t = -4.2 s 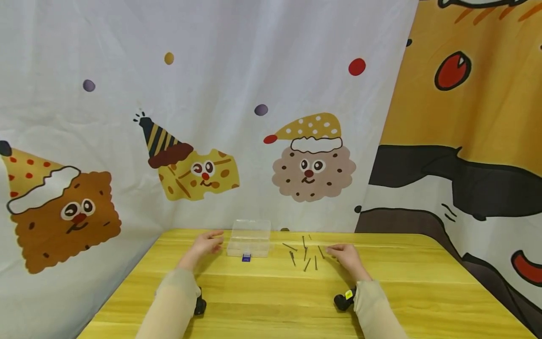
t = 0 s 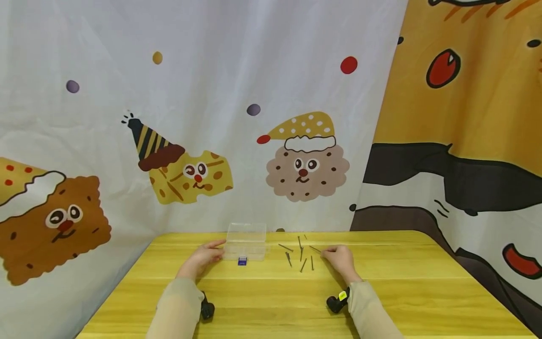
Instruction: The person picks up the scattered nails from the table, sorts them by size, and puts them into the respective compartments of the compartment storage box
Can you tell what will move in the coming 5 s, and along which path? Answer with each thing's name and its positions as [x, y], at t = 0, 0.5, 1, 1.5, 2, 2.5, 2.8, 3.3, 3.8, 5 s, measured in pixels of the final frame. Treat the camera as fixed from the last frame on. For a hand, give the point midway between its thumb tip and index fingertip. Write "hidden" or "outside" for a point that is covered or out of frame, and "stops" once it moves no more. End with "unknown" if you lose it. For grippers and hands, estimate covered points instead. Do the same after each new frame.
dark metal nail: [315, 249] [315, 247] [315, 246] [314, 241] [312, 235] [307, 228] [302, 227] [289, 229] [280, 227] [261, 235]
right hand: [324, 254] [325, 252] [325, 251] [325, 244] [322, 238] [316, 230] [312, 230] [297, 231] [289, 228] [266, 235]

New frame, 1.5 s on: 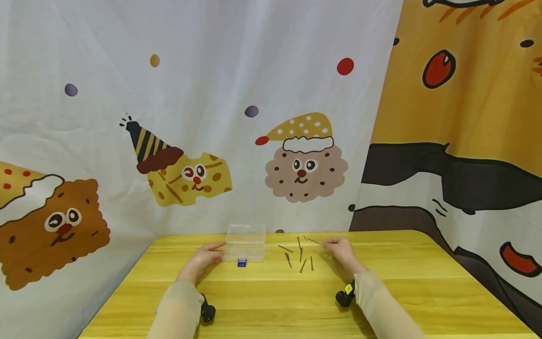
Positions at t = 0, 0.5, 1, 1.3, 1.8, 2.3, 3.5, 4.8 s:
dark metal nail: [313, 241] [311, 236] [307, 229] [301, 228] [288, 230] [279, 228] [260, 237] [254, 250]
right hand: [324, 245] [322, 238] [316, 231] [311, 230] [296, 232] [288, 229] [266, 236] [262, 245]

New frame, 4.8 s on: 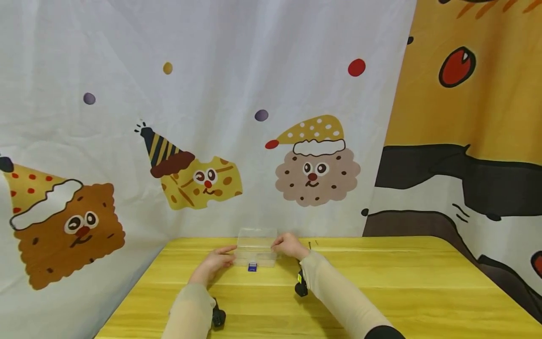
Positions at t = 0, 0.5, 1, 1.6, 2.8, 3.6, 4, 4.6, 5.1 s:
right hand: [273, 250] [293, 238] [313, 242] [321, 249] [319, 252] [315, 254] stops

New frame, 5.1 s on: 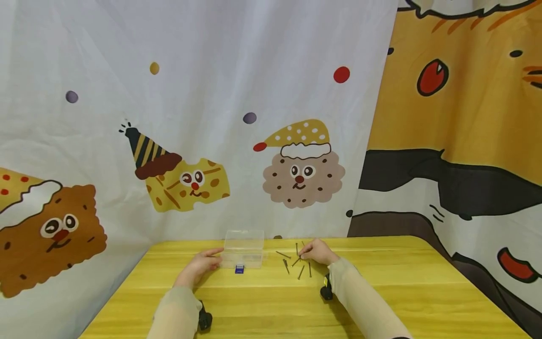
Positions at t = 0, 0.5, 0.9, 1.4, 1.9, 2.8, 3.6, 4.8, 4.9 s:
dark metal nail: [296, 262] [294, 262] [294, 262] [296, 259] [297, 245] [282, 239] [266, 238] [253, 252] [253, 254]
right hand: [301, 258] [301, 256] [301, 256] [303, 253] [304, 243] [291, 238] [276, 237] [260, 250] [261, 248]

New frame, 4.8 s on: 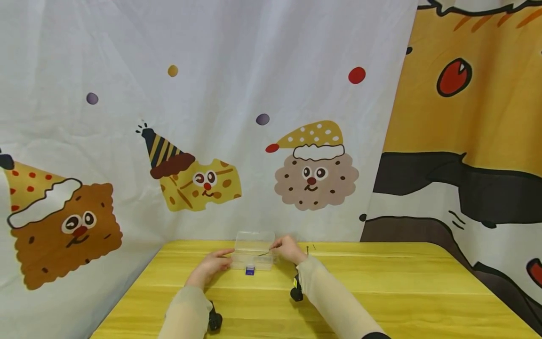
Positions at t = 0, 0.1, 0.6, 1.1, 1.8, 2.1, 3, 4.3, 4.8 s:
dark metal nail: [321, 274] [321, 274] [321, 274] [321, 274] [321, 274] [317, 274] [314, 272] [315, 257] [307, 240]
right hand: [271, 252] [272, 250] [297, 243] [319, 256] [321, 268] [322, 270] [321, 269] [323, 256] [318, 242]

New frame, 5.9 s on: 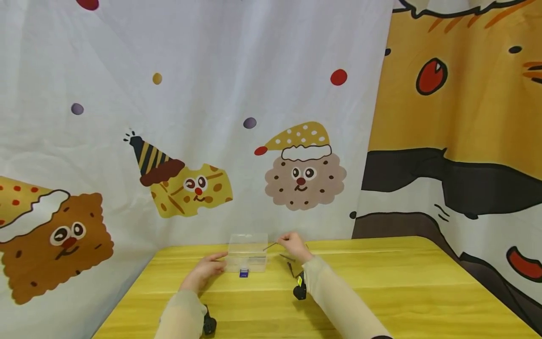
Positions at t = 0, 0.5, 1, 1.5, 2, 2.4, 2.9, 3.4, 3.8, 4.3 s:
dark metal nail: [270, 246] [262, 252] [256, 256] [256, 260] hidden hidden hidden hidden hidden hidden
right hand: [283, 244] [273, 249] [267, 256] [272, 251] [297, 248] [307, 260] [307, 269] stops

